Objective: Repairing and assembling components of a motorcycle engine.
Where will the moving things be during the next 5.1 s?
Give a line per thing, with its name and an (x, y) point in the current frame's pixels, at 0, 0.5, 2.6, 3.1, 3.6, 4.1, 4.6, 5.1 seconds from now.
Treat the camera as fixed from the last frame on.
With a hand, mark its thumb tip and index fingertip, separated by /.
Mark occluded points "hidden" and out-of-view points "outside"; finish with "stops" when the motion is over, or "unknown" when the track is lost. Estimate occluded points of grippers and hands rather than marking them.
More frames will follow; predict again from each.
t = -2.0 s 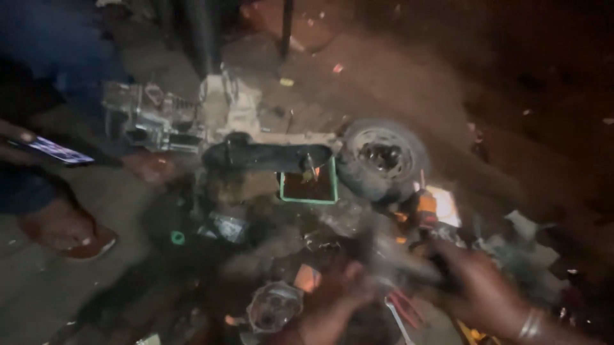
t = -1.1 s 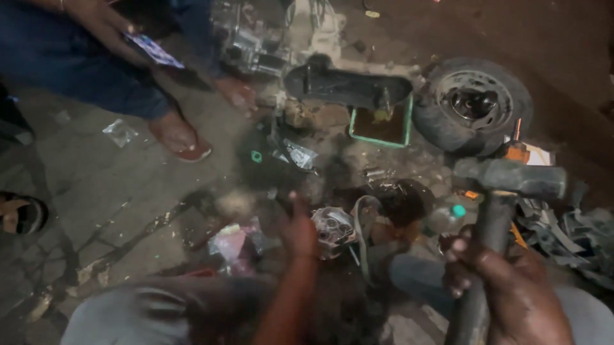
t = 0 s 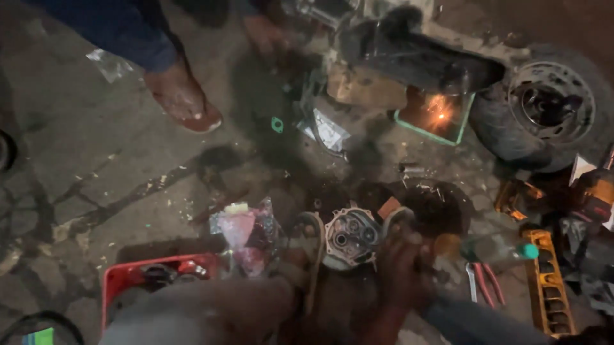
steel-headed hammer: hidden hidden (483, 264) (505, 264) (519, 257) (478, 225) (456, 261) (454, 238)
left hand: (423, 248)/(423, 246) (408, 233)/(407, 237) (399, 227)/(408, 238) (392, 215)/(395, 222) (406, 223)/(405, 230) (417, 232)/(410, 232) (413, 237)/(405, 234) (409, 232)/(405, 237)
right hand: (482, 253)/(479, 257) (477, 257)/(477, 259) (477, 313)/(489, 296) (443, 289)/(453, 267) (512, 284)/(524, 278) (464, 258)/(472, 269) (453, 299)/(463, 285) (463, 274)/(466, 269)

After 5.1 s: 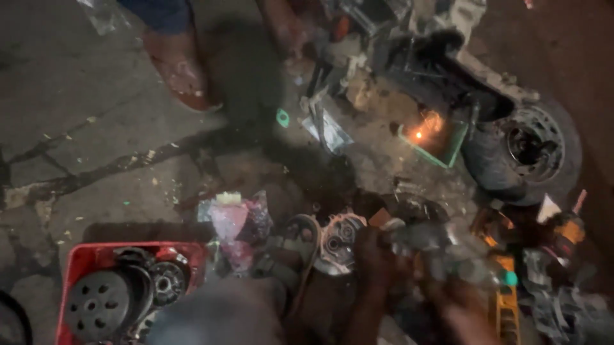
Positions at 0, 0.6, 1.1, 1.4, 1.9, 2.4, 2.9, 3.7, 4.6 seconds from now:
steel-headed hammer: (430, 254) (484, 253) (451, 255) (423, 249) (453, 259) (437, 257) (460, 257) (448, 260) (438, 253)
thin steel rod tool: hidden hidden hidden (379, 241) (381, 238) (384, 235) hidden hidden (394, 230)
left hand: (394, 243)/(391, 247) (387, 238)/(385, 244) (381, 237)/(381, 240) (382, 239)/(382, 242) (381, 229)/(378, 234) (380, 232)/(378, 240) (384, 238)/(383, 244) (390, 242)/(385, 247) (390, 237)/(390, 234)
right hand: (435, 288)/(436, 284) (464, 280)/(481, 268) (440, 283)/(447, 264) (427, 287)/(432, 265) (432, 286)/(440, 264) (430, 278)/(439, 263) (445, 288)/(456, 258) (474, 271)/(455, 256) (423, 283)/(431, 276)

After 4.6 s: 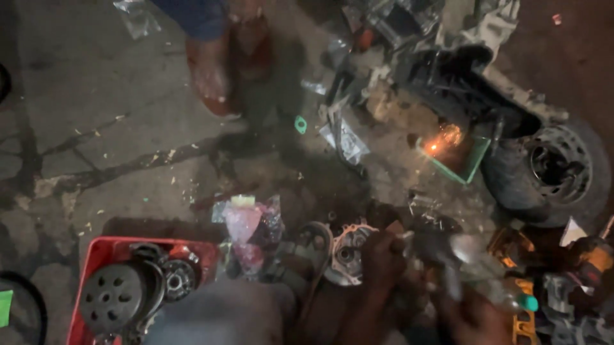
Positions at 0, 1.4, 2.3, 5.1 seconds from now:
thin steel rod tool: (403, 240) (395, 249) (401, 247) hidden

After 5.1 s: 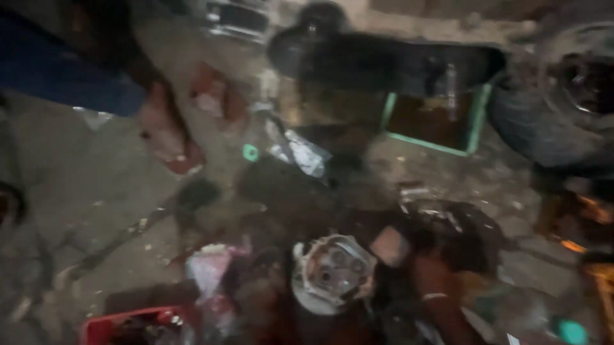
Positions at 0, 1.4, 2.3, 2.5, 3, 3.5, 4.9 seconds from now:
aluminium gearbox cover with bearings: (335, 274) (339, 311) (339, 311) (341, 310) (341, 311) (345, 317) (344, 317)
right hand: (418, 269)/(420, 267) (329, 333)/(320, 319) (325, 326)/(322, 316) (330, 328)/(318, 311) (330, 325)/(320, 314) (343, 334)/(329, 317) (331, 332)/(323, 316)

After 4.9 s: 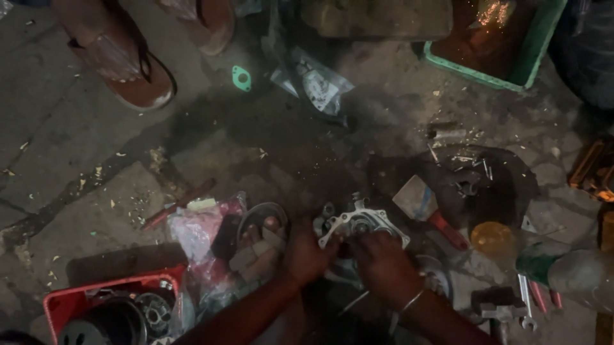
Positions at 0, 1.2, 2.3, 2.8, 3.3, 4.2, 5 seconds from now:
left hand: (338, 237)/(320, 214) (340, 247)/(318, 212) (341, 255)/(320, 217) (341, 257)/(317, 217) (341, 251)/(319, 220) (339, 247)/(321, 222) (349, 258)/(323, 226)
right hand: (360, 260)/(351, 244) (371, 266)/(391, 210) (361, 262)/(387, 199) (364, 252)/(363, 223) (359, 259)/(349, 241) (361, 266)/(347, 244) (369, 257)/(385, 203)

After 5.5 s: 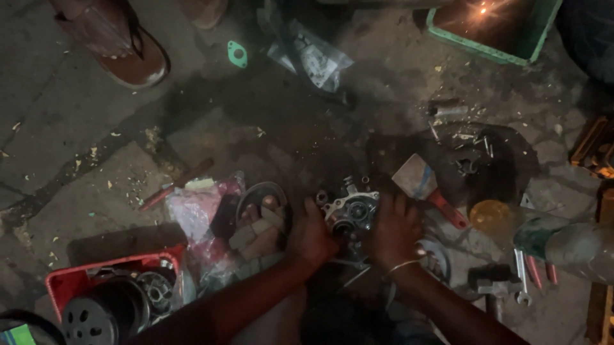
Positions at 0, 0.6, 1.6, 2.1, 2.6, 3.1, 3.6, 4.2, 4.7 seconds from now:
steel-headed hammer: (495, 299) (495, 299) (495, 299) (495, 299) (432, 258) (374, 221) (377, 217) (394, 223) (383, 229)
aluminium gearbox cover with bearings: (353, 225) (354, 213) (346, 212) (361, 219) (362, 214) stops
left hand: (344, 239)/(318, 205) (343, 231)/(319, 198) (340, 223)/(312, 192) (344, 224)/(319, 191) (346, 228)/(321, 185) (348, 221)/(321, 187) (347, 219)/(322, 190) (351, 234)/(319, 193) (349, 222)/(318, 193)
right hand: (359, 238)/(383, 193) (365, 222)/(384, 183) (353, 216)/(378, 167) unknown

